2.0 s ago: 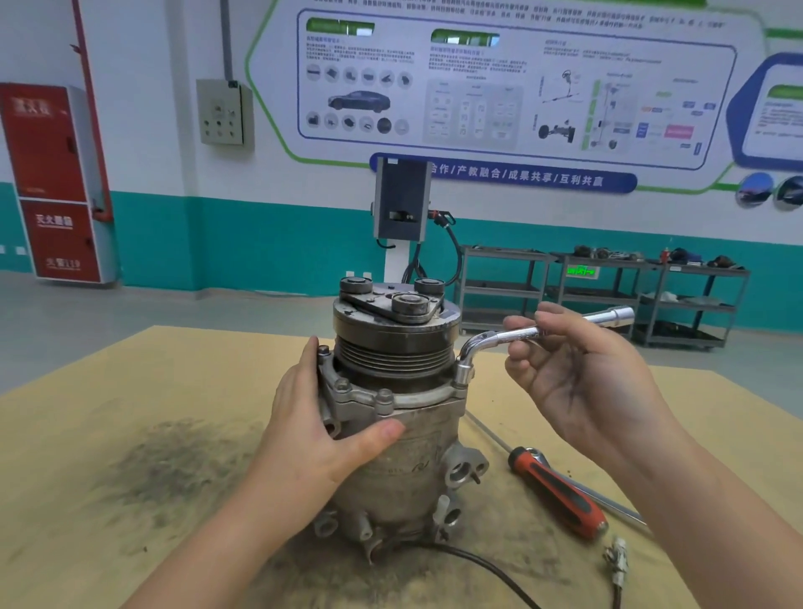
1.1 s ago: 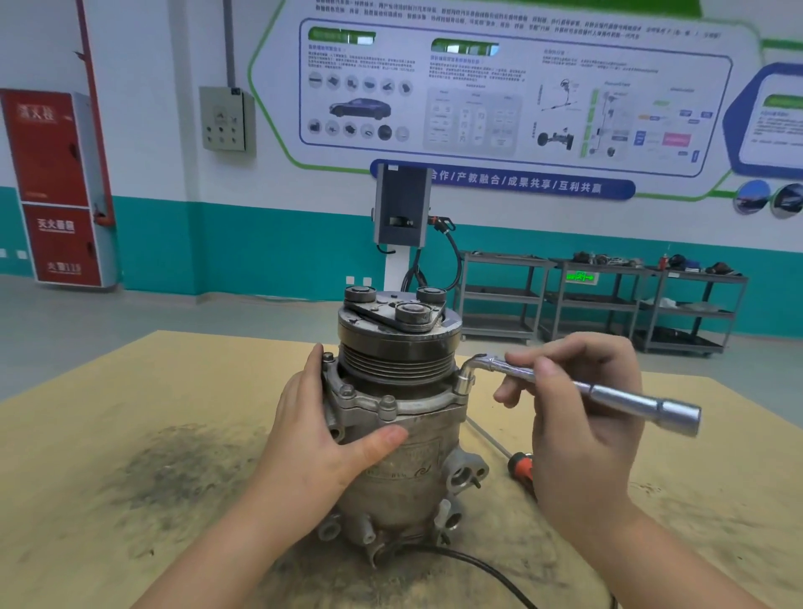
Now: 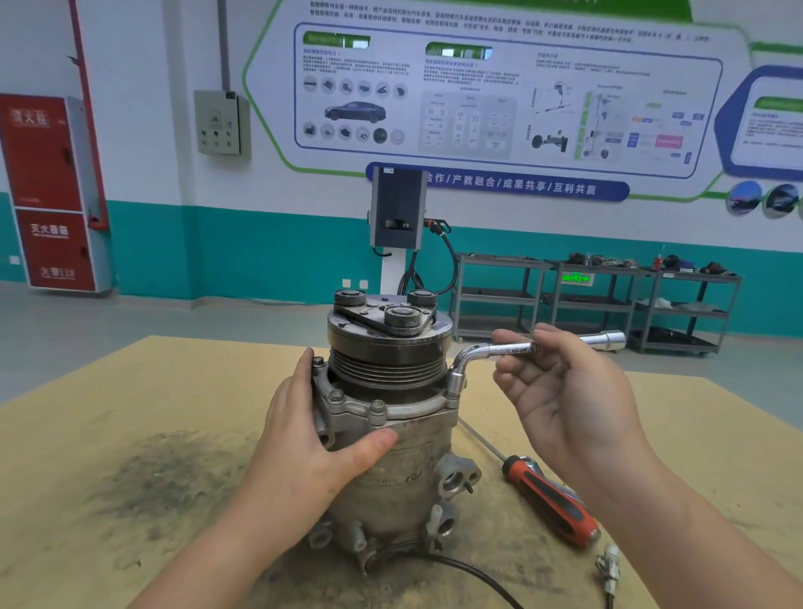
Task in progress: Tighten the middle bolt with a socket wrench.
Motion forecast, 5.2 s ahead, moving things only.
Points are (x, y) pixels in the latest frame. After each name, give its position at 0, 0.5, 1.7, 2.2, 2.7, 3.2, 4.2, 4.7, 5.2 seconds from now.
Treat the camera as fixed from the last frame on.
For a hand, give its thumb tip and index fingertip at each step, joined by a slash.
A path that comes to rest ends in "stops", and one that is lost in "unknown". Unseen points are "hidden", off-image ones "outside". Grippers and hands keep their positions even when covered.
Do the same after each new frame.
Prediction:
L-shaped chrome socket wrench: (533, 347) (528, 342) (557, 329) (537, 335) (549, 350) (571, 325) (532, 353) (564, 373) (496, 410)
left hand: (391, 439)/(314, 336) (393, 440)/(307, 333) (391, 420)/(312, 368) (433, 460)/(315, 345) (409, 435)/(334, 364) (354, 400)/(334, 367) (356, 392)/(346, 399) (362, 390)/(338, 392) (378, 416)/(334, 381)
right hand: (527, 332)/(531, 327) (520, 321)/(526, 324) (541, 307)/(544, 298) (522, 324)/(523, 317) (526, 341)/(523, 335) (560, 311)/(561, 306) (523, 343)/(522, 341) (549, 363)/(550, 359) (455, 376)/(446, 357)

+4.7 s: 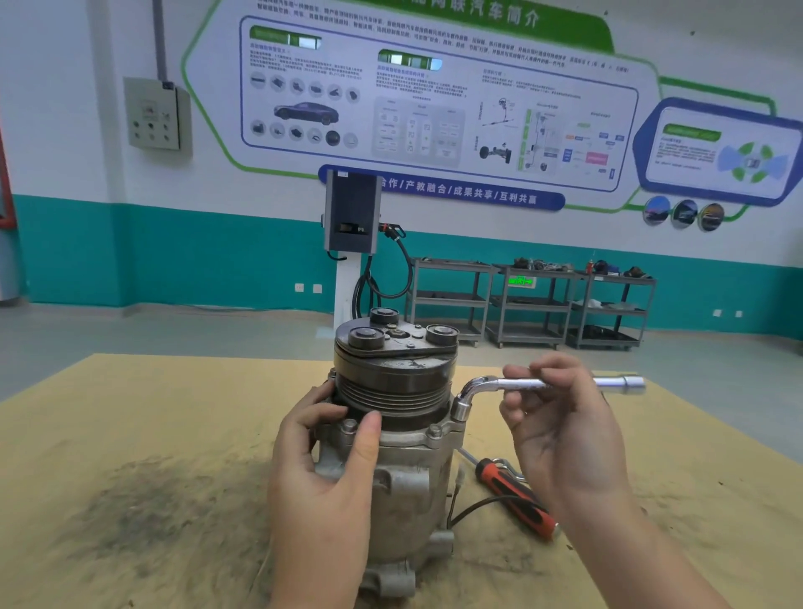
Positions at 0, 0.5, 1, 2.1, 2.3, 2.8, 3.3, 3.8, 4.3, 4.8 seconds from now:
L-shaped chrome socket wrench: (546, 383) (505, 423) (565, 381) (547, 433) (455, 459) (555, 382) (520, 376) (555, 407) (566, 385) (548, 394)
gray metal compressor with pulley: (390, 448) (396, 448) (392, 450) (376, 465) (376, 467) (379, 466) (380, 465) (380, 466) (398, 470) (396, 466)
left hand: (372, 408)/(347, 411) (391, 432)/(345, 402) (371, 427)/(344, 405) (336, 416)/(324, 415) (344, 440)/(338, 430) (343, 455)/(341, 429) (367, 462)/(326, 355) (380, 468)/(329, 373) (354, 413)/(344, 420) (319, 397)/(311, 398)
right hand: (531, 374)/(536, 372) (466, 394)/(459, 378) (553, 363)/(563, 350) (508, 392)/(514, 391) (427, 427)/(422, 412) (547, 367)/(538, 359) (511, 361)/(506, 365) (520, 384)/(518, 383) (548, 372)/(541, 368) (533, 380)/(537, 385)

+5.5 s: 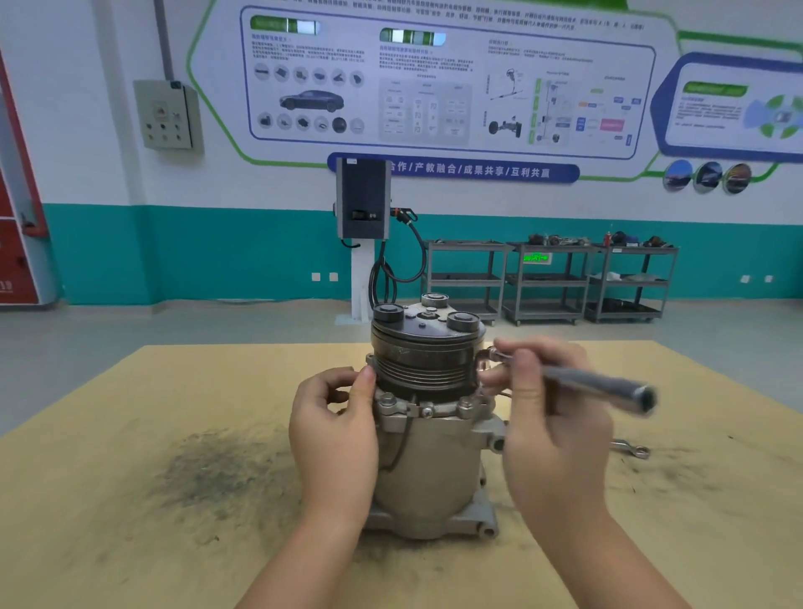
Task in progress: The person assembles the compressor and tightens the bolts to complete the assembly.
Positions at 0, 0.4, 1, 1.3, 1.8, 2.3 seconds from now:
L-shaped chrome socket wrench: (558, 374) (576, 360) (546, 432) (434, 401) (577, 364) (557, 355)
left hand: (361, 366)/(361, 373) (375, 370)/(376, 381) (417, 396)/(410, 416) (426, 403)/(415, 392) (451, 448)/(368, 331) (447, 440)/(367, 329)
right hand: (512, 347)/(495, 344) (567, 343)/(557, 345) (506, 398)/(489, 393) (434, 396)/(425, 371) (570, 348)/(577, 342) (542, 341)/(538, 342)

